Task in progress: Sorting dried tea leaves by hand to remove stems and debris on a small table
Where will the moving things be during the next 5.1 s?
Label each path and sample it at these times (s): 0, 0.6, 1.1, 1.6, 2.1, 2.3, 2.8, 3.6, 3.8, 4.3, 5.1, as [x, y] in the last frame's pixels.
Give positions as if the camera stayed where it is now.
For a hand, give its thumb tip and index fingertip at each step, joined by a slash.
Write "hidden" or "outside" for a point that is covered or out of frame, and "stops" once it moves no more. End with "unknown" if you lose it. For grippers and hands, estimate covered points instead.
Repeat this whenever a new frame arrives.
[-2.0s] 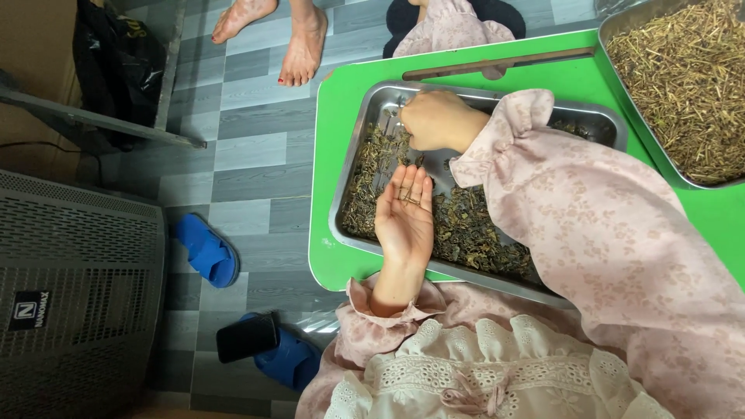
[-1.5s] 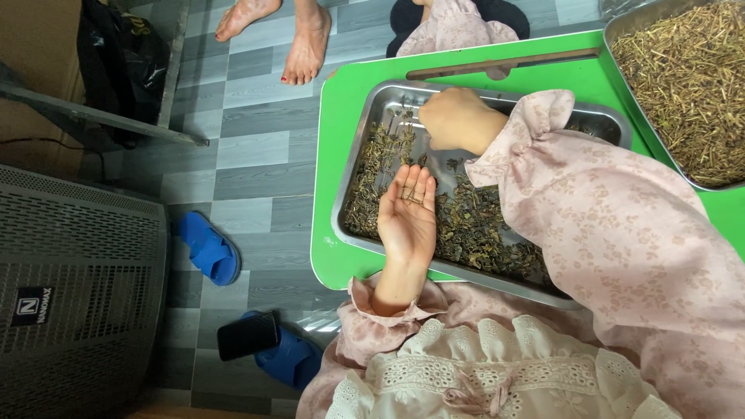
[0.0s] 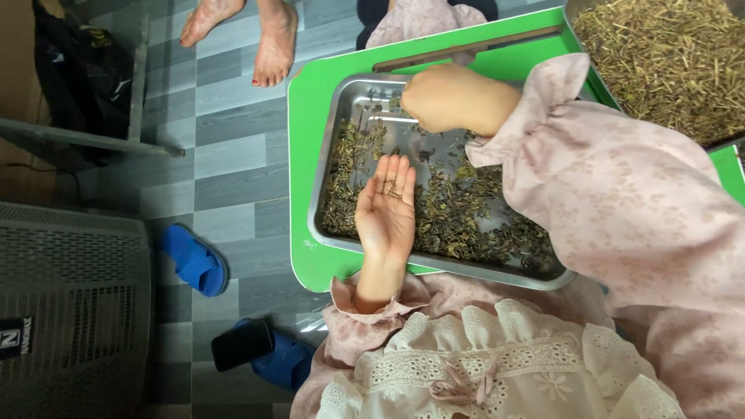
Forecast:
right hand: [430, 116]/[428, 111] [431, 129]/[427, 121] [410, 146]/[405, 148] [433, 124]/[433, 120] [426, 130]/[427, 128] [425, 131]/[428, 129] [424, 129]/[429, 127] [422, 130]/[423, 125] [418, 127]/[418, 125] [424, 135]/[427, 125] [395, 153]/[393, 152]

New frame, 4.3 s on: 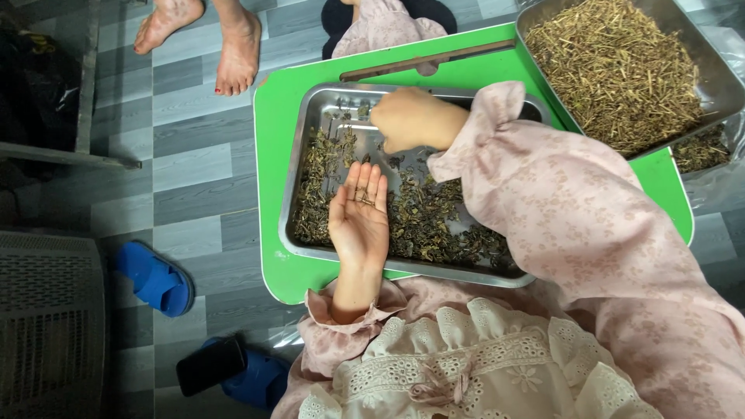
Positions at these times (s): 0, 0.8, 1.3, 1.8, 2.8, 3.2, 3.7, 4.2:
left hand: [340, 188]/[355, 163] [347, 184]/[366, 160] [342, 186]/[361, 162] [345, 190]/[360, 171] [352, 186]/[359, 178] [367, 180]/[377, 180] [372, 181]/[376, 187] [372, 182]/[378, 187]
right hand: [394, 143]/[397, 134] [367, 161]/[365, 160] [375, 177]/[379, 170] [371, 182]/[378, 178] [369, 184]/[373, 183] [383, 190]/[387, 189] [391, 183]/[390, 182] [388, 185]/[390, 184]

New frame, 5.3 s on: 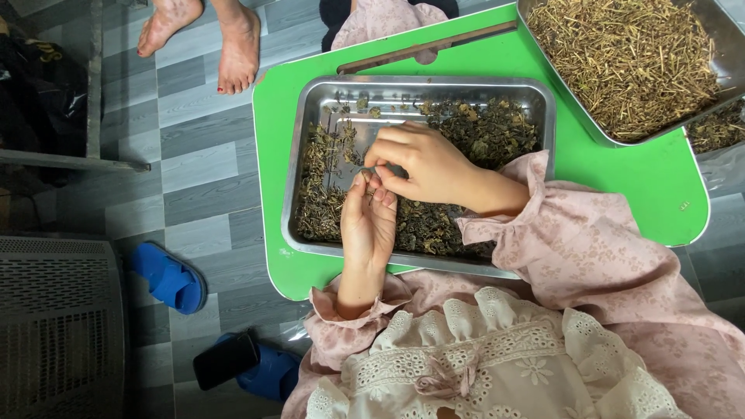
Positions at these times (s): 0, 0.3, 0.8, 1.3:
right hand: [382, 166]/[375, 167] [376, 175]/[371, 176] [381, 130]/[369, 128] [346, 111]/[336, 110]

